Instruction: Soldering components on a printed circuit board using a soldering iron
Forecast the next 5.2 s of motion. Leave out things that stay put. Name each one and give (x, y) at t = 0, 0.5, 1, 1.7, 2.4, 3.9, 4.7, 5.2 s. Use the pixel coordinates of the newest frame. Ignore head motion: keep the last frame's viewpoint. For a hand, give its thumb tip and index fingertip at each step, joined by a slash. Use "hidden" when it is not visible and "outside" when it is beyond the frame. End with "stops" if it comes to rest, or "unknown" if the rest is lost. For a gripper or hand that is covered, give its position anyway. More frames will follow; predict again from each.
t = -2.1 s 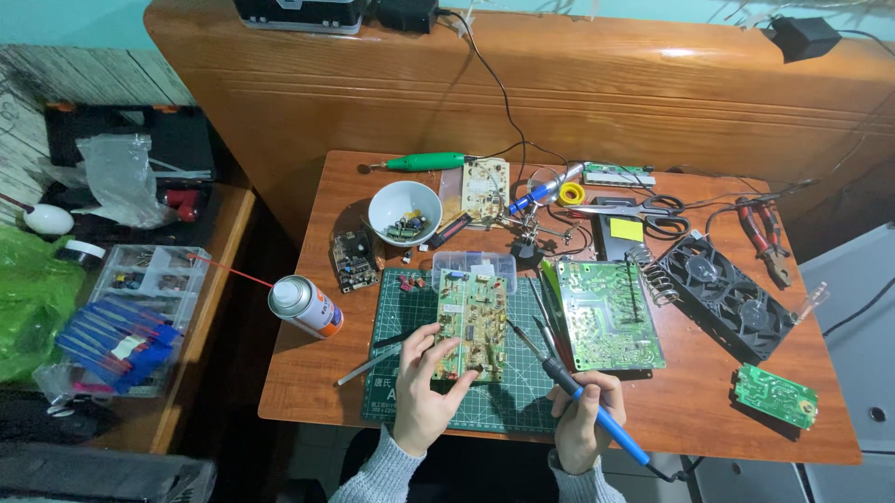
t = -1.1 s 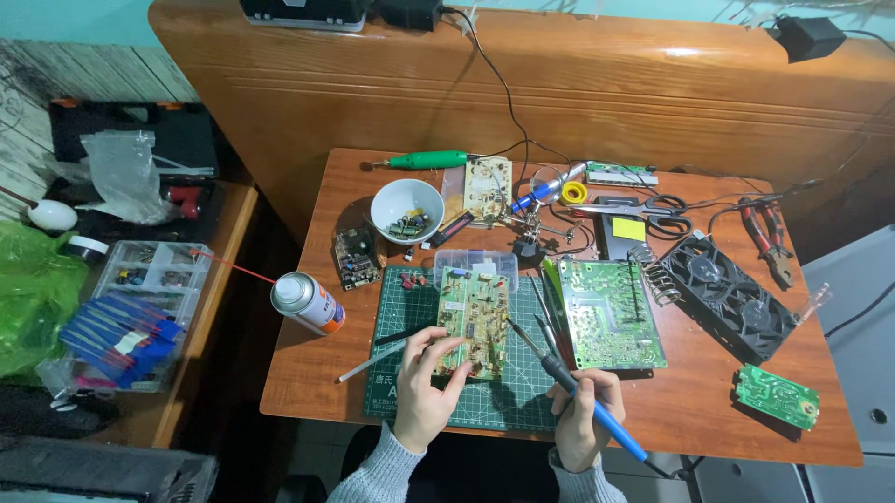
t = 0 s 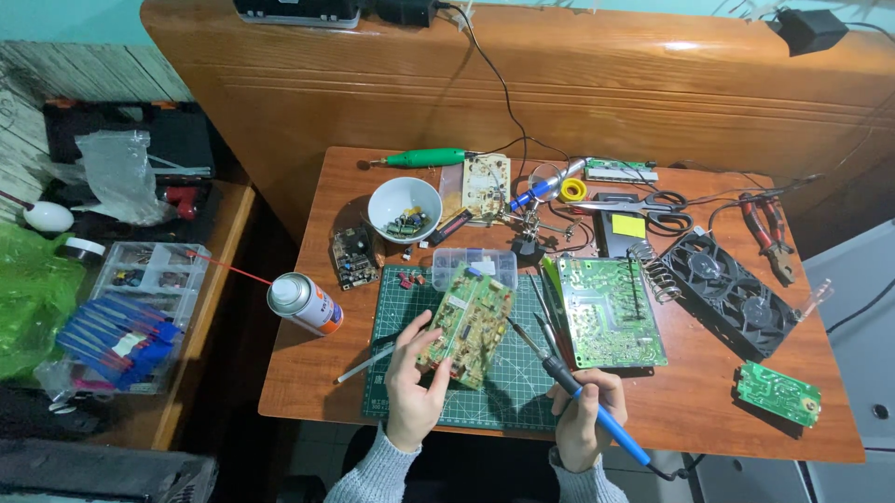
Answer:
green and tan circuit board: (468, 328) (473, 348) (470, 337) stops
blue-handled soldering iron: (579, 394) (581, 396) (581, 398) (566, 398) stops
right hand: (592, 384)/(576, 379) (591, 382)/(578, 382) (589, 381)/(576, 385) (577, 383)/(564, 392) stops

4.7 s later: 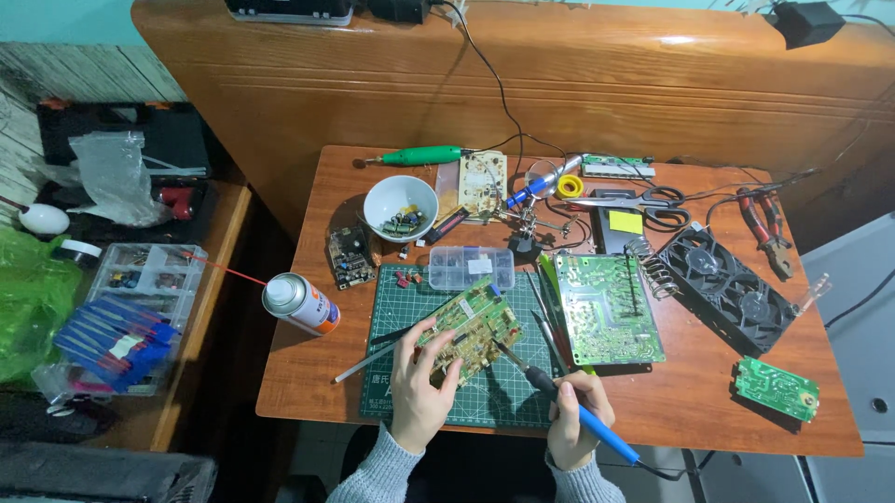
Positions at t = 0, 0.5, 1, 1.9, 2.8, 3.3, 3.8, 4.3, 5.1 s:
green and tan circuit board: (466, 333) (466, 332) (465, 336) (473, 335) (473, 336) (474, 337) (471, 335) (476, 337) (491, 334)
blue-handled soldering iron: (562, 397) (564, 396) (565, 384) (556, 375) (564, 383) (565, 384) (562, 385) (572, 391) (598, 393)
left hand: (459, 358)/(452, 332) (459, 358)/(454, 331) (461, 360)/(446, 321) (462, 362)/(451, 328) (465, 368)/(458, 336) (465, 367)/(460, 337) (466, 367)/(453, 332) (479, 373)/(446, 325) (489, 383)/(460, 329)
right hand: (570, 382)/(556, 389) (570, 380)/(557, 388) (576, 371)/(568, 371) (560, 360)/(551, 366) (573, 368)/(561, 373) (573, 370)/(562, 375) (570, 371)/(559, 375) (583, 378)/(570, 381) (614, 405)/(606, 379)

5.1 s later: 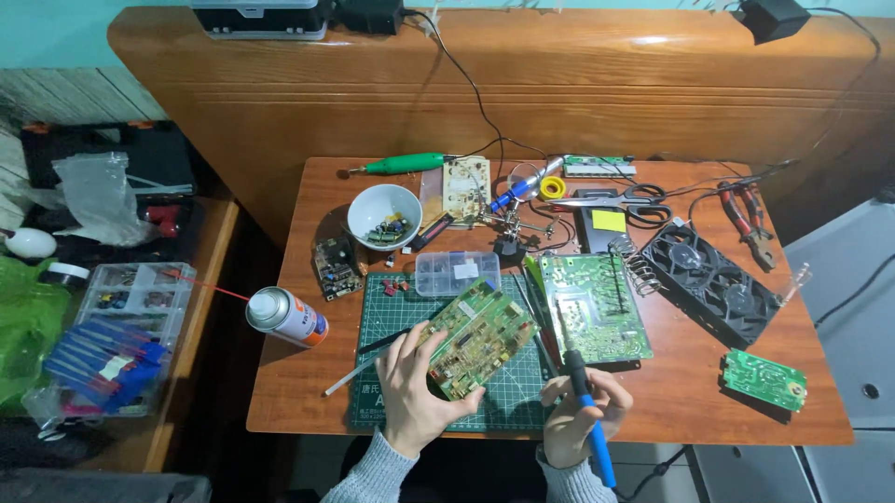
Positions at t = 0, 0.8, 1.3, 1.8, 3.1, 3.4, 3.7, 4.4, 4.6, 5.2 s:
green and tan circuit board: (477, 338) (470, 334) (474, 347) (447, 332) (447, 334) (439, 332) (452, 327) (437, 321) (441, 323) (450, 329)
blue-handled soldering iron: (582, 393) (566, 387) (579, 388) (582, 385) (543, 393) (549, 398) (558, 403) (543, 405) stops
left hand: (477, 387)/(446, 335) (475, 384)/(455, 351) (453, 402)/(443, 352) (406, 359)/(464, 335) (413, 362)/(467, 339) (420, 363)/(454, 327) (447, 370)/(447, 333) (452, 365)/(444, 339) (454, 367)/(445, 341) (456, 372)/(452, 348)
right hand: (597, 404)/(590, 378) (578, 392)/(567, 371) (590, 397)/(581, 368) (589, 380)/(585, 366) (536, 392)/(545, 375) (544, 391)/(548, 380) (560, 405)/(558, 386) (540, 391)/(537, 393) (534, 387)/(531, 389) (535, 385)/(528, 388)

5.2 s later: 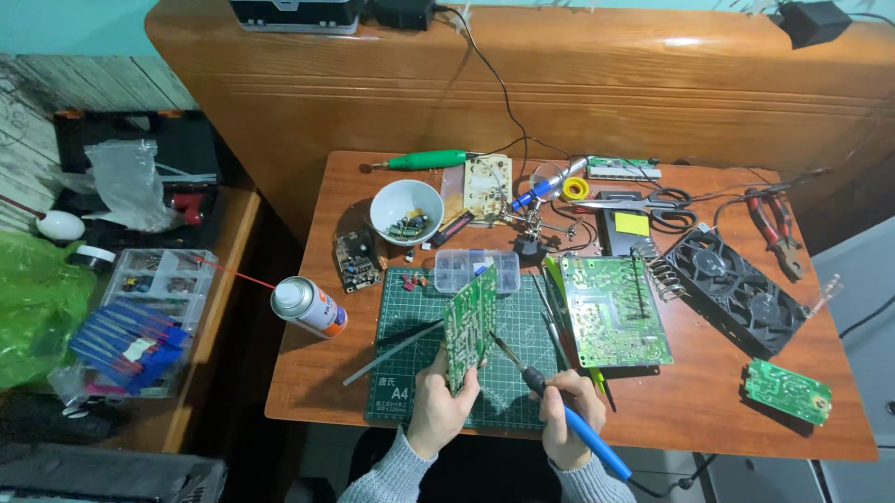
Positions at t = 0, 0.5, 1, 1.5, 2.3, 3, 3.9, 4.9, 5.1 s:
green and tan circuit board: (470, 326) (472, 325) (470, 321) (469, 321) (458, 318) stops
left hand: (475, 369)/(471, 345) (476, 369)/(471, 341) (476, 366)/(468, 337) (474, 365)/(468, 333) (471, 364)/(458, 340) (462, 359)/(436, 319) stops

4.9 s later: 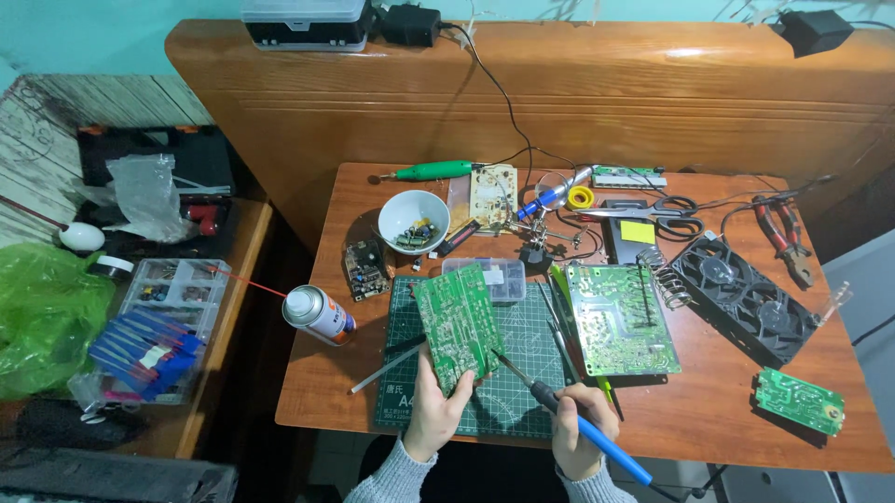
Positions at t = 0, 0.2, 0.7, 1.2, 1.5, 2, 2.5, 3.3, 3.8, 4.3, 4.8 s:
green and tan circuit board: (459, 327) (458, 328) (460, 328) (466, 333) (476, 339) (480, 341) (505, 341) (532, 350) (515, 353) (478, 337) (473, 338)
blue-handled soldering iron: (571, 416) (569, 416) (566, 414) (571, 415) (575, 418) (573, 412) (591, 400) (660, 398) (661, 366) (645, 334) (654, 308)
left hand: (469, 371)/(442, 331) (468, 371)/(443, 333) (470, 372)/(444, 333) (473, 376)/(451, 334) (477, 383)/(462, 342) (478, 386)/(465, 345) (499, 379)/(494, 341) (526, 384)/(516, 351) (507, 388)/(484, 346) (478, 378)/(458, 339) (475, 381)/(450, 340)
right hand: (570, 396)/(560, 396) (570, 395)/(559, 396) (564, 393)/(555, 397) (569, 396)/(559, 397) (577, 403)/(567, 398) (576, 398)/(569, 392) (584, 385)/(588, 383) (661, 403)/(659, 385) (650, 373)/(662, 363) (629, 340)/(648, 326) (613, 331)/(672, 307)

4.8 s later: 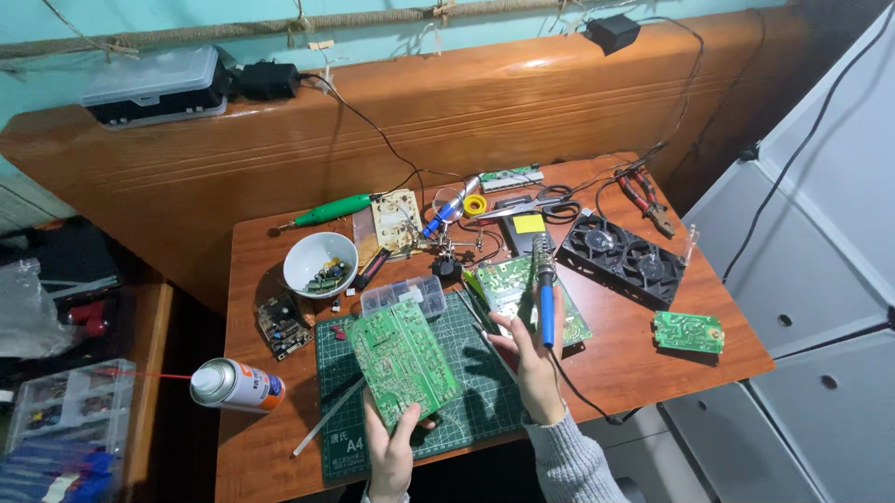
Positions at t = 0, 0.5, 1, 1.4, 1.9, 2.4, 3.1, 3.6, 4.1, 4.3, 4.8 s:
green and tan circuit board: (401, 362) (398, 364) (407, 359) (381, 357) (313, 373) (348, 360) (322, 366) (309, 363) (317, 363) (330, 368) (461, 345)
left hand: (412, 402)/(381, 370) (410, 403)/(381, 371) (415, 398)/(391, 366) (361, 398)/(349, 372) (340, 411)/(298, 387) (370, 396)/(346, 370) (332, 408)/(299, 391) (333, 403)/(302, 380) (317, 409)/(301, 376) (322, 416)/(324, 372) (397, 410)/(382, 386)
right hand: (516, 318)/(560, 283) (519, 352)/(508, 324) (477, 391)/(465, 383) (474, 411)/(469, 407) (488, 438)/(481, 420) (483, 405)/(478, 396) (523, 411)/(510, 394) (473, 435)/(465, 407) (444, 437)/(434, 410) (438, 422)/(429, 397) (499, 380)/(497, 384)

